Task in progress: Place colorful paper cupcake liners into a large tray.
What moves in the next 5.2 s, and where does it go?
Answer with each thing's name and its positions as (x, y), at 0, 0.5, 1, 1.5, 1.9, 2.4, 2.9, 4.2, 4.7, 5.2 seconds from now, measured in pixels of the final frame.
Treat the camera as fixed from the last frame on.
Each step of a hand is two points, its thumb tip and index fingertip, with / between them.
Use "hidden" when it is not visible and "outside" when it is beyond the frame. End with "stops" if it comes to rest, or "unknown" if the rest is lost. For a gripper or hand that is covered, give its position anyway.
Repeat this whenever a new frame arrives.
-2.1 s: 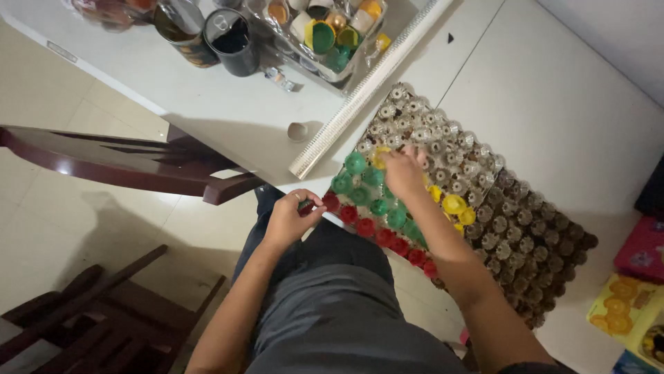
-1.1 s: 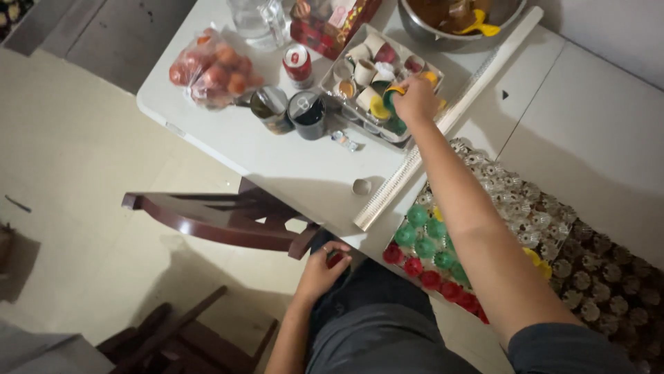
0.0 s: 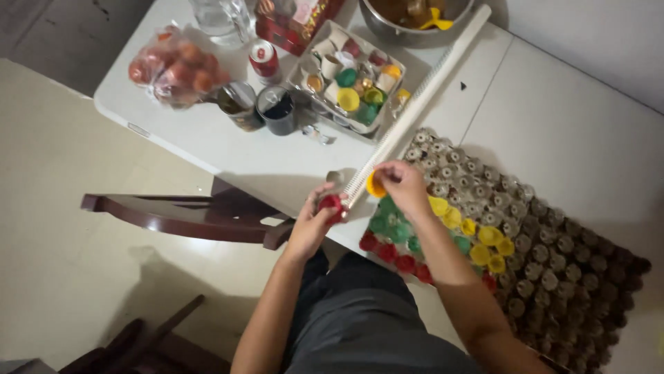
stack of red cupcake liners: (332, 208) (365, 237) (344, 244) (323, 254) (325, 253) (329, 252) stops
stack of yellow cupcake liners: (376, 184) (391, 234) (371, 244) (344, 248) (345, 243) (350, 241) stops
yellow cupcake liner: hidden hidden (424, 199) (394, 183) stops
left hand: (334, 209)/(333, 186) (387, 246)/(379, 219) (363, 245)/(358, 228) (340, 254)/(332, 236) (342, 251)/(334, 235) (348, 250)/(340, 234) (351, 246)/(346, 228) (343, 250)/(337, 231) stops
right hand: (379, 175)/(377, 171) (387, 218)/(390, 215) (425, 192)/(428, 188) (396, 178)/(397, 170) (392, 185)/(398, 171) (394, 185)/(400, 165) (373, 204)/(382, 189) (414, 161)/(418, 159) (403, 169)/(412, 165) (402, 169)/(412, 165)

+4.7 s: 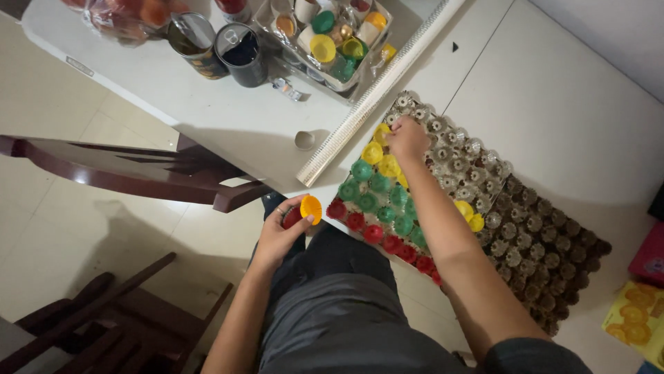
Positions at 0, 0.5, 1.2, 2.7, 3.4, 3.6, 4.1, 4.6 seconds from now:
stack of red cupcake liners: (293, 217) (296, 218) (298, 217) (302, 218) (299, 220) (299, 220) (300, 223) (325, 217)
stack of yellow cupcake liners: (310, 210) (314, 211) (315, 210) (321, 212) (318, 212) (318, 212) (319, 215) (344, 212)
left hand: (310, 219)/(306, 200) (313, 219)/(309, 201) (315, 218)/(310, 199) (318, 221)/(317, 203) (315, 221)/(313, 203) (316, 222)/(313, 203) (316, 225)/(315, 206) (344, 223)/(345, 203)
right hand: (383, 135)/(394, 132) (383, 136)/(394, 132) (376, 137)/(395, 123) (411, 141)/(418, 139) (402, 146)/(409, 144) (402, 145)/(411, 139) (398, 149)/(415, 135) (350, 212)/(358, 200)

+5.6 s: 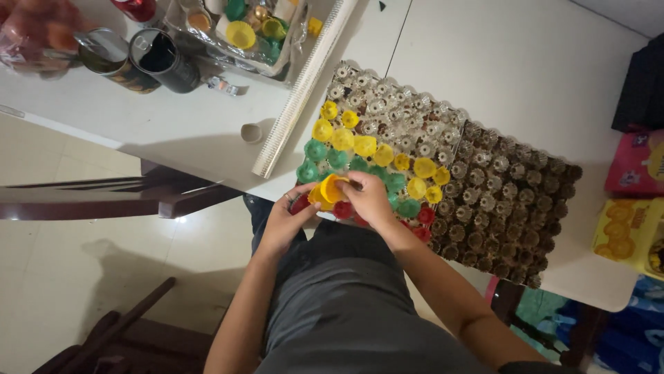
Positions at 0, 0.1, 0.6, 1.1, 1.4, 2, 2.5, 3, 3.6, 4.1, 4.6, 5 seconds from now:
stack of red cupcake liners: (300, 205) (302, 204) (301, 204) (293, 207) (286, 205) (285, 202) (285, 202) (297, 193) (313, 201) (318, 202) (310, 200) hidden
stack of yellow cupcake liners: (321, 195) (322, 195) (322, 198) (312, 201) (304, 199) (305, 194) (304, 195) (317, 186) (333, 195) (335, 199) (325, 198) (312, 205)
yellow cupcake liner: (333, 188) (333, 193) (327, 198) (376, 125) (375, 122) stops
yellow cupcake liner: hidden hidden hidden hidden hidden hidden hidden hidden hidden (344, 197) (353, 181) (389, 132)
left hand: (318, 206)/(317, 187) (321, 207)/(318, 187) (319, 207)/(319, 186) (306, 210)/(309, 188) (299, 208)/(300, 185) (299, 202)/(301, 182) (299, 204)/(300, 183) (312, 196)/(313, 174) (331, 203)/(333, 181) (333, 204)/(337, 182) (323, 202)/(326, 180) (296, 203)/(310, 184)
right hand: (340, 185)/(338, 178) (338, 186)/(339, 179) (331, 192)/(334, 185) (379, 124)/(384, 121) (376, 122)/(385, 118) (374, 122)/(384, 118) (375, 124)/(385, 116) (327, 167)/(339, 154) (341, 189)/(349, 185) (347, 191)/(348, 185) (357, 176)/(358, 173) (395, 130)/(403, 129)

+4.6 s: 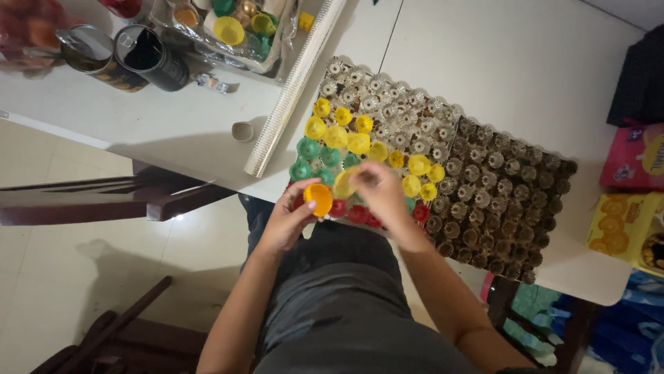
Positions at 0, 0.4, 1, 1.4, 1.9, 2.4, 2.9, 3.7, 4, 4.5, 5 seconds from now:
stack of yellow cupcake liners: (317, 199) (303, 207) (310, 203) (312, 203) (311, 202) (311, 200) (309, 200) (310, 199) (310, 199) (311, 198) (320, 196)
yellow cupcake liner: (345, 183) (384, 133) (382, 132) (384, 132) (384, 131) (383, 134) (383, 133) (381, 131) (382, 131) (383, 132) (390, 130)
left hand: (315, 204)/(318, 182) (286, 206)/(302, 186) (299, 201)/(311, 183) (301, 202)/(311, 185) (301, 201)/(311, 184) (301, 200)/(310, 182) (301, 199)/(309, 182) (301, 198)/(310, 183) (302, 197)/(310, 182) (302, 197)/(311, 181) (311, 194)/(319, 179)
right hand: (349, 178)/(350, 175) (390, 130)/(398, 129) (385, 129)/(392, 129) (384, 130)/(393, 128) (383, 130)/(395, 124) (382, 129)/(390, 131) (382, 129)/(391, 128) (381, 131)/(390, 125) (382, 132)/(391, 126) (381, 133)/(391, 126) (388, 141)/(398, 135)

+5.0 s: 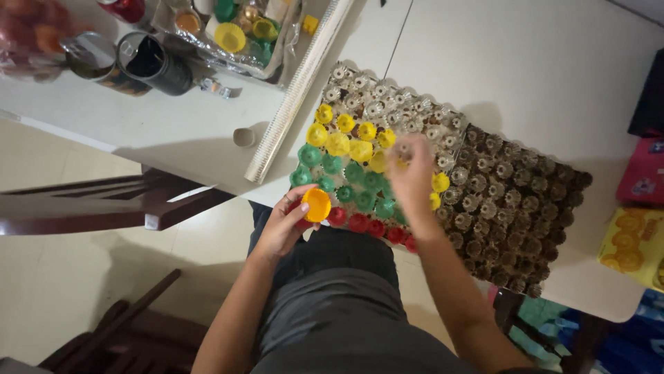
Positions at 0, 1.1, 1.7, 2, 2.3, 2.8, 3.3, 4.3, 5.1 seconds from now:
stack of red cupcake liners: (304, 220) hidden hidden (370, 264) (370, 268) (373, 269) (370, 268) stops
stack of yellow cupcake liners: (316, 205) (389, 223) (387, 235) (378, 248) (376, 250) (380, 251) (377, 251) stops
yellow cupcake liner: hidden hidden (436, 165) (420, 142) (423, 143) (423, 145) (419, 144) stops
left hand: (307, 203)/(316, 188) (382, 227)/(387, 207) (379, 242)/(383, 215) (368, 257)/(373, 228) (368, 259)/(371, 231) (371, 259)/(375, 232) (370, 258)/(372, 232) stops
right hand: (387, 148)/(397, 143) (404, 219)/(407, 210) (440, 161)/(444, 157) (425, 142)/(432, 138) (427, 141)/(431, 140) (424, 144)/(432, 139) (419, 143)/(427, 141) stops

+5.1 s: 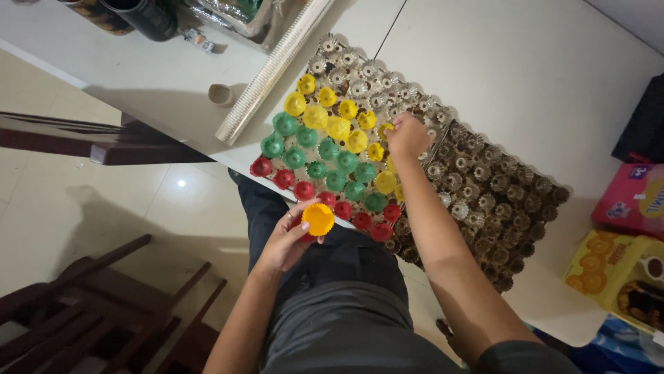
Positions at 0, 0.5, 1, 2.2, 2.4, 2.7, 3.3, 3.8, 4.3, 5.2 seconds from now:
stack of yellow cupcake liners: (317, 219) (327, 213) (335, 210) (323, 229) (324, 225) (322, 223) (323, 220) (317, 221) (315, 218) (304, 208)
left hand: (308, 223)/(317, 202) (319, 217)/(328, 195) (332, 219)/(337, 193) (327, 221)/(335, 204) (319, 212)/(330, 203) (306, 208)/(328, 202) (314, 208)/(327, 202) (306, 208)/(316, 205) (300, 206)/(313, 197) (288, 201)/(302, 192)
right hand: (386, 129)/(394, 126) (364, 166)/(369, 163) (344, 209)/(350, 203) (335, 224)/(345, 211) (328, 231)/(338, 212) (325, 220)/(332, 210) (327, 218)/(331, 213) (324, 213)/(326, 209) (324, 214)/(330, 210) (409, 136)/(416, 136)

